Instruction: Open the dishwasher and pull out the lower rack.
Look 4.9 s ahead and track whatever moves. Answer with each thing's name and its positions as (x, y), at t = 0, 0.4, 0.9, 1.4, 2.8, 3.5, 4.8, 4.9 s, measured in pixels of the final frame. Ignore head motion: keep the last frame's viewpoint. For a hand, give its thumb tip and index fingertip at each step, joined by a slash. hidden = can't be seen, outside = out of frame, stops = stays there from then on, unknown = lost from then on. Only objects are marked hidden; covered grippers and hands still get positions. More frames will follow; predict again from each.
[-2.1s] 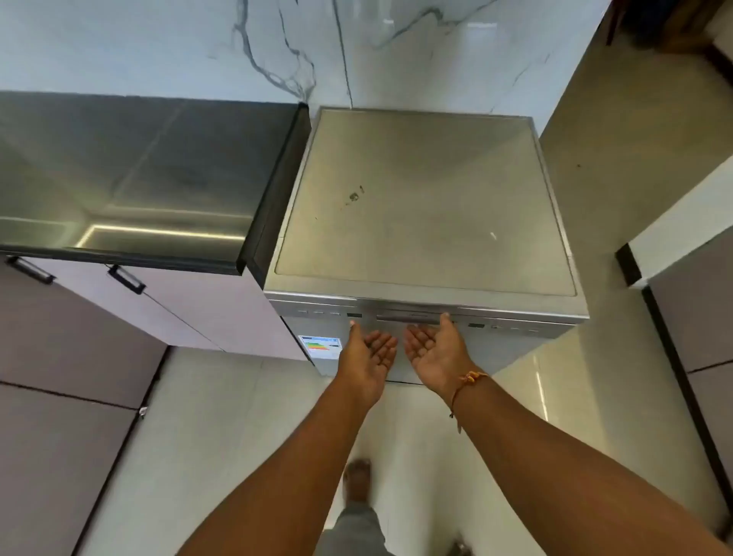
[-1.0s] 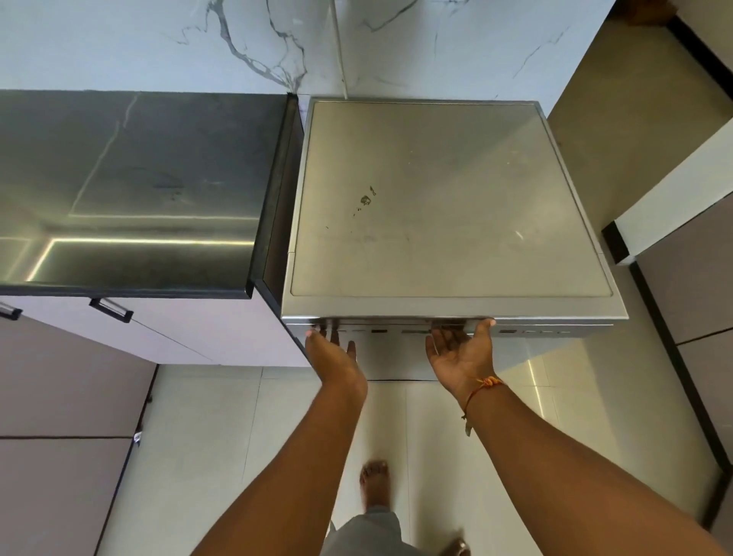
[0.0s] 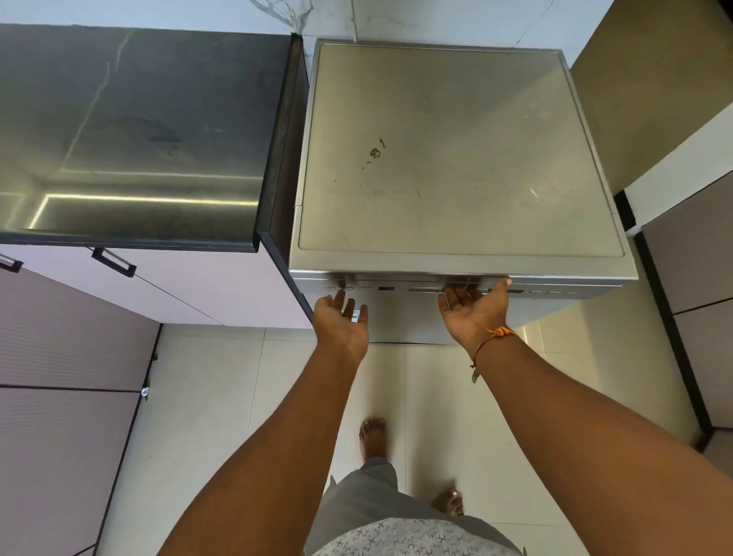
stainless steel dishwasher door: (418, 310) (418, 310) (431, 306) (441, 321) (425, 414) (410, 415) (427, 440) (427, 440)
left hand: (331, 298)/(343, 293) (394, 293)/(416, 300) (409, 280)/(425, 289) (414, 332)/(425, 338) (426, 532)/(409, 496) outside/(392, 532) (389, 331)/(386, 334) (388, 333)/(384, 327)
right hand: (501, 274)/(462, 275) (500, 272)/(462, 272) (494, 273)/(455, 273) (481, 309)/(510, 334) (448, 531)/(459, 511) outside/(428, 538) (434, 337)/(418, 342) (428, 335)/(413, 338)

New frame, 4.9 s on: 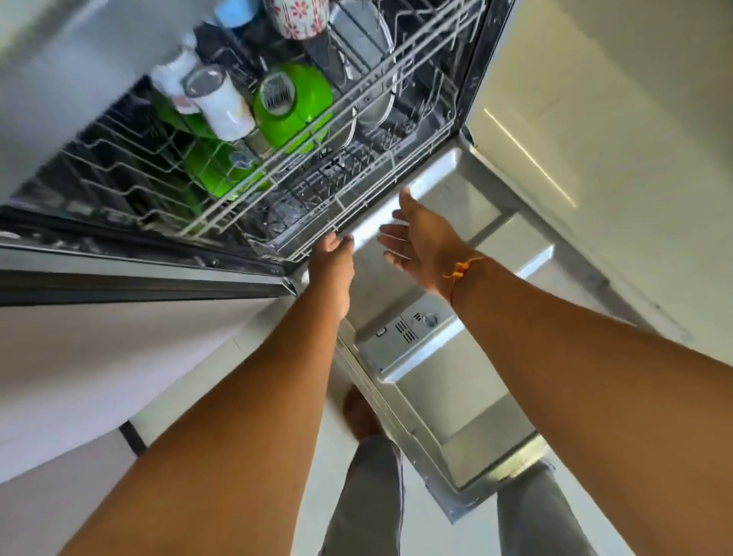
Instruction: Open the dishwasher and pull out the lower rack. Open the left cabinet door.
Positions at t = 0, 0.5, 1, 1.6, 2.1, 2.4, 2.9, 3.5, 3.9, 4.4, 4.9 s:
wire dish rack with plate tines: (321, 161) (320, 147) (353, 186) (410, 229) (432, 256) (425, 252) stops
pale pink cabinet door with black handle: (103, 367) (103, 367) (103, 367) (103, 367) (103, 367) (103, 367) (103, 367) (103, 367) (103, 367) (128, 315) (99, 352)
left hand: (348, 239)/(338, 235) (347, 200)/(344, 188) (384, 257)/(390, 249) (454, 336)/(463, 324) (486, 370)/(491, 358) (484, 374)/(471, 363) (394, 467)/(365, 431) outside outside outside outside
right hand: (401, 192)/(385, 217) (403, 206)/(392, 224) (427, 236)/(411, 242) (497, 297)/(479, 307) (524, 334)/(511, 345) (528, 334)/(550, 326) (415, 446)/(447, 394) outside outside outside outside

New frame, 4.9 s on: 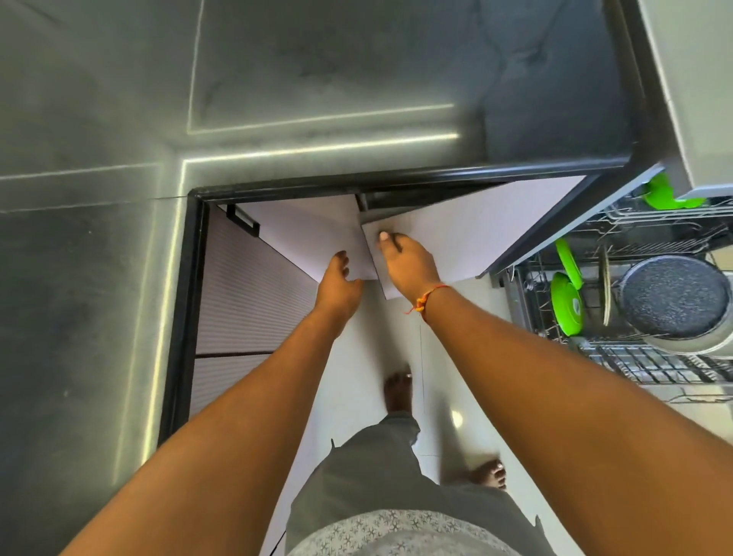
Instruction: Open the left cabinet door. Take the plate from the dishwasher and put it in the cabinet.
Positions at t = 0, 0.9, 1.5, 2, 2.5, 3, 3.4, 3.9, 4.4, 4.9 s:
pale pink cabinet door with black handle: (464, 235) (524, 270) (551, 282) (539, 255) stops
dark speckled plate: (673, 296) (673, 296) (673, 296) (673, 296) (673, 296) (673, 296) (675, 288) (688, 286) outside outside
off-white plate: (691, 330) (691, 330) (691, 330) (691, 330) (691, 330) (691, 330) (691, 330) (699, 308) outside outside
left hand: (358, 282)/(342, 251) (507, 408)/(503, 369) (566, 430)/(560, 379) (691, 532)/(680, 458) outside outside outside/(704, 296) outside/(721, 293) outside outside
right hand: (384, 233)/(378, 243) (584, 381)/(564, 381) (699, 384)/(658, 383) outside outside outside outside/(726, 342) (732, 326)/(718, 327) outside outside

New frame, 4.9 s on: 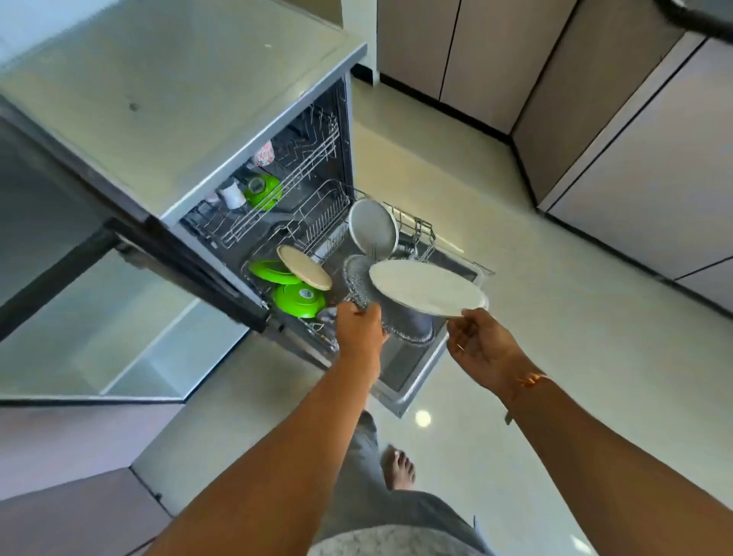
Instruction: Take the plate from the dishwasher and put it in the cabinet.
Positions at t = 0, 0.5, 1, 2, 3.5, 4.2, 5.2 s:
dark speckled plate: (386, 302) (322, 446) (117, 442) (84, 318) (66, 296) (66, 296) hidden
off-white plate: (428, 287) (399, 420) (180, 410) (107, 286) (88, 276) (88, 276) hidden
left hand: (376, 313)/(377, 313) (286, 459)/(292, 459) (83, 479)/(89, 470) (94, 322)/(53, 339) (137, 330)/(127, 324) (257, 377)/(256, 366) (325, 315)/(332, 315)
right hand: (459, 314)/(455, 313) (423, 450)/(419, 449) (204, 426)/(199, 429) (129, 288)/(140, 280) (144, 322)/(145, 311) (264, 378)/(263, 365) (317, 292)/(325, 283)

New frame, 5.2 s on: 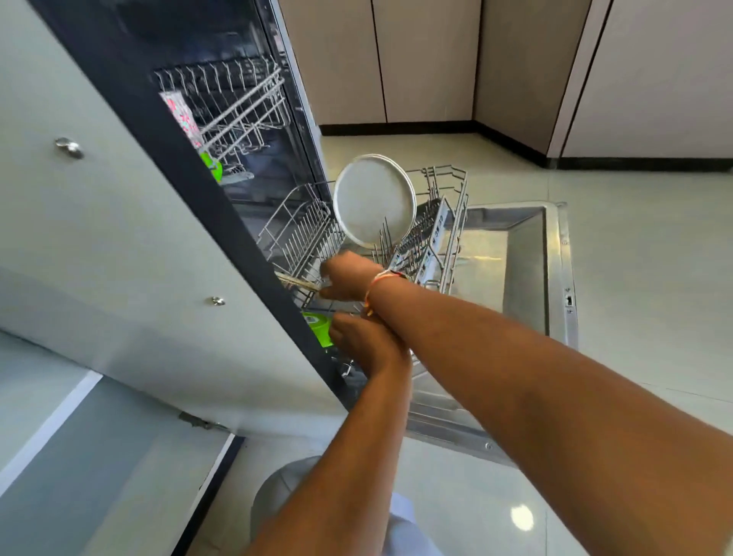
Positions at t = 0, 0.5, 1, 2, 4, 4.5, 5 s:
off-white plate: (374, 201) (374, 201) (374, 201) (377, 199) (271, 539) (82, 469) outside
tan speckled plate: (298, 282) (294, 263) (337, 248) (365, 263) outside outside outside
left hand: (348, 308)/(360, 312) (360, 304)/(337, 305) (369, 292)/(357, 276) (383, 308)/(370, 292) outside/(96, 536) outside outside
right hand: (320, 292)/(330, 279) (323, 257)/(322, 254) (337, 213)/(361, 236) (399, 195)/(389, 193) (132, 488)/(201, 454) (30, 433)/(42, 423) outside

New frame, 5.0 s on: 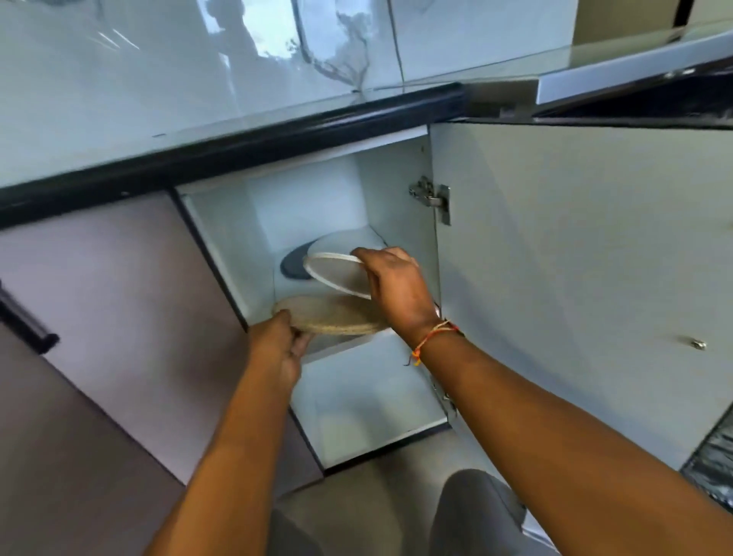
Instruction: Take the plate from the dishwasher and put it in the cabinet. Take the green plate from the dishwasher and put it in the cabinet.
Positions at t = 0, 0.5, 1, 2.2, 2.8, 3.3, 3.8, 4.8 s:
off-white plate: (353, 275) (367, 288) (366, 289) (342, 288) stops
tan speckled plate: (332, 314) (311, 309) (312, 306) (317, 317) stops
green divided plastic plate: (648, 404) (648, 404) (648, 404) (648, 404) (648, 404) (648, 404) (705, 437) outside
left hand: (295, 311)/(295, 304) (333, 315)/(291, 314) (340, 329)/(317, 316) (512, 385)/(490, 336) (699, 459)/(651, 370) (705, 460)/(654, 371) (698, 460)/(659, 372) outside/(667, 386)
right hand: (371, 275)/(354, 257) (385, 305)/(362, 291) (385, 321)/(369, 301) (518, 415)/(523, 383) (674, 432)/(669, 437) (591, 415)/(590, 402) (627, 406)/(624, 395) outside

